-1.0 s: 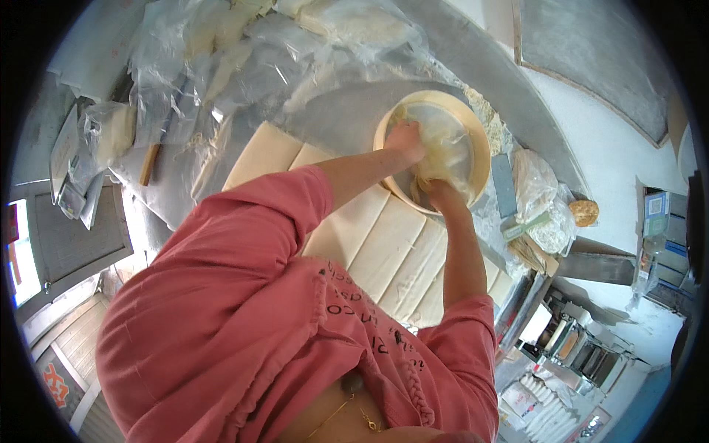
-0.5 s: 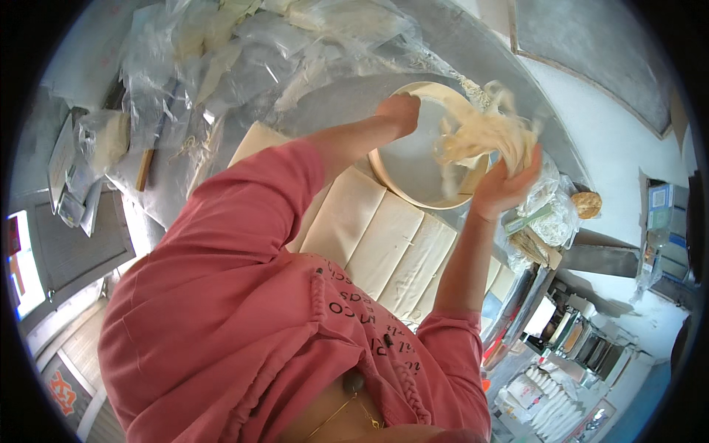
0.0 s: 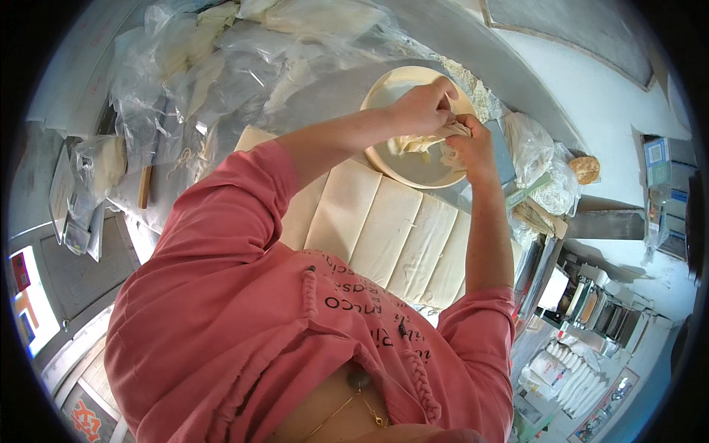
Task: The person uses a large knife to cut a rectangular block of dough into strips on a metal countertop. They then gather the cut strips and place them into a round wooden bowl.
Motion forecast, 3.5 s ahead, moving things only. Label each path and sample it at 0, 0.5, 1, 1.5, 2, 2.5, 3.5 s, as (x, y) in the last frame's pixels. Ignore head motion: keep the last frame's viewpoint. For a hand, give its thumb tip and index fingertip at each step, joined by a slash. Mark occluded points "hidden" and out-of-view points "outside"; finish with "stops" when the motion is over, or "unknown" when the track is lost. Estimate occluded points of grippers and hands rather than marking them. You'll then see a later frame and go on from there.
bunch of pale dough strips: (434, 137) (466, 105) (448, 127) (426, 139) (417, 141) (493, 125) (420, 146)
left hand: (451, 124)/(455, 102) (472, 75)/(480, 87) (393, 103)/(396, 117) (415, 113)/(410, 123) (403, 117)/(407, 125) (409, 112)/(404, 120) (327, 194)/(327, 184)
right hand: (448, 138)/(448, 118) (466, 125)/(505, 99) (447, 139)/(455, 126) (437, 139)/(437, 128) (430, 142)/(436, 119) (460, 138)/(471, 130) (446, 148)/(445, 140)

